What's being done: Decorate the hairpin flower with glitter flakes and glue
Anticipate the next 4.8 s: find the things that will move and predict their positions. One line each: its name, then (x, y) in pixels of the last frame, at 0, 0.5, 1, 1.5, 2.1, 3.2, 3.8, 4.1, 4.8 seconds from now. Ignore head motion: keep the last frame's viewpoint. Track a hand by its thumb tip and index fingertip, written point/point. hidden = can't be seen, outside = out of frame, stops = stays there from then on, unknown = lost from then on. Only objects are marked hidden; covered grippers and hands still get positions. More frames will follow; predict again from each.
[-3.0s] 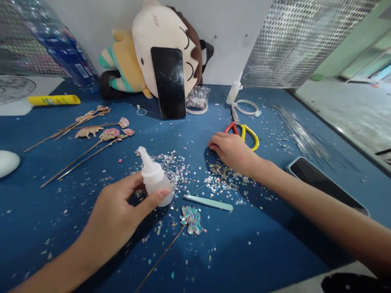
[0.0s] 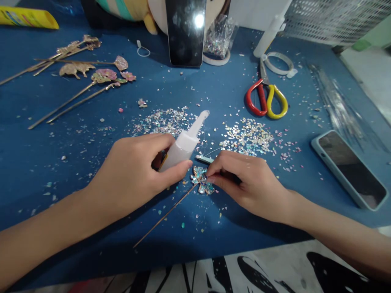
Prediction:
white glue bottle with yellow label: (181, 151) (181, 150) (182, 151) (186, 155) (296, 132) (255, 176) (246, 183) (246, 183) (251, 186)
left hand: (188, 159)/(163, 166) (188, 159)/(167, 165) (192, 160)/(168, 167) (205, 172)/(196, 167) (184, 152)/(187, 157) (194, 172)/(196, 171) (195, 178)/(199, 179) (190, 187)/(203, 180) (188, 187)/(201, 179)
right hand: (213, 175)/(210, 180) (215, 175)/(212, 182) (217, 175)/(215, 181) (202, 194)/(208, 157) (311, 140)/(292, 125) (240, 181)/(242, 176) (227, 191)/(231, 178) (229, 193)/(230, 180) (230, 194)/(233, 178)

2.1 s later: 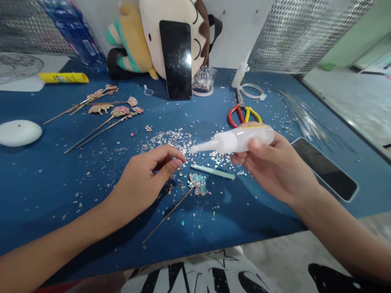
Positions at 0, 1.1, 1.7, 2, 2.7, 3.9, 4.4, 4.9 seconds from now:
white glue bottle with yellow label: (241, 139) (224, 169) (221, 175) (221, 175) (223, 176) (261, 142) (276, 136) (284, 130)
hairpin with blue glitter flower: (191, 189) (189, 189) (188, 190) (189, 188) (190, 188) (192, 191) (193, 191) (200, 186)
left hand: (179, 159)/(182, 163) (188, 174)/(189, 174) (189, 179)/(192, 180) (186, 188)/(196, 181) (184, 188)/(194, 180) (188, 190)/(196, 165) (168, 201)/(182, 211) (193, 203)/(194, 212)
right hand: (246, 143)/(240, 135) (216, 173)/(217, 170) (210, 183)/(211, 173) (212, 184)/(211, 174) (211, 184)/(212, 172) (270, 124)/(264, 130) (285, 116)/(275, 125) (293, 111)/(282, 120)

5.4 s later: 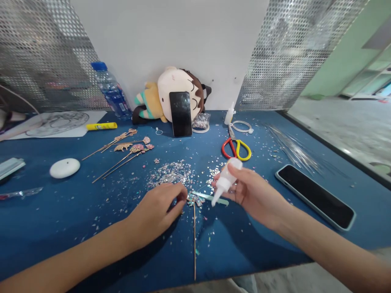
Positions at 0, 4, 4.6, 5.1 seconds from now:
white glue bottle with yellow label: (227, 177) (208, 184) (209, 172) (229, 163)
right hand: (227, 163)/(224, 172) (209, 189)/(211, 177) (209, 169)/(210, 168) (232, 152)/(228, 156)

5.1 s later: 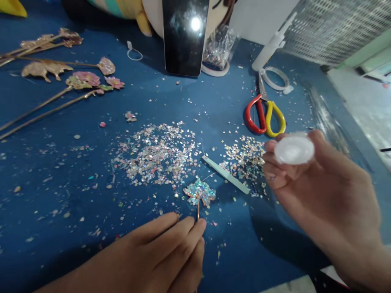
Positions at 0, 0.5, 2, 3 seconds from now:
white glue bottle with yellow label: (292, 153) (287, 138) (255, 207) (249, 209)
hairpin with blue glitter flower: (199, 204) (199, 205) (207, 224) (207, 224)
left hand: (186, 277)/(207, 255) (198, 287)/(209, 252) (181, 223)/(190, 208) (175, 210)/(186, 214)
right hand: (311, 130)/(296, 138) (301, 127)/(278, 137) (255, 220)/(235, 200) (241, 223)/(227, 201)

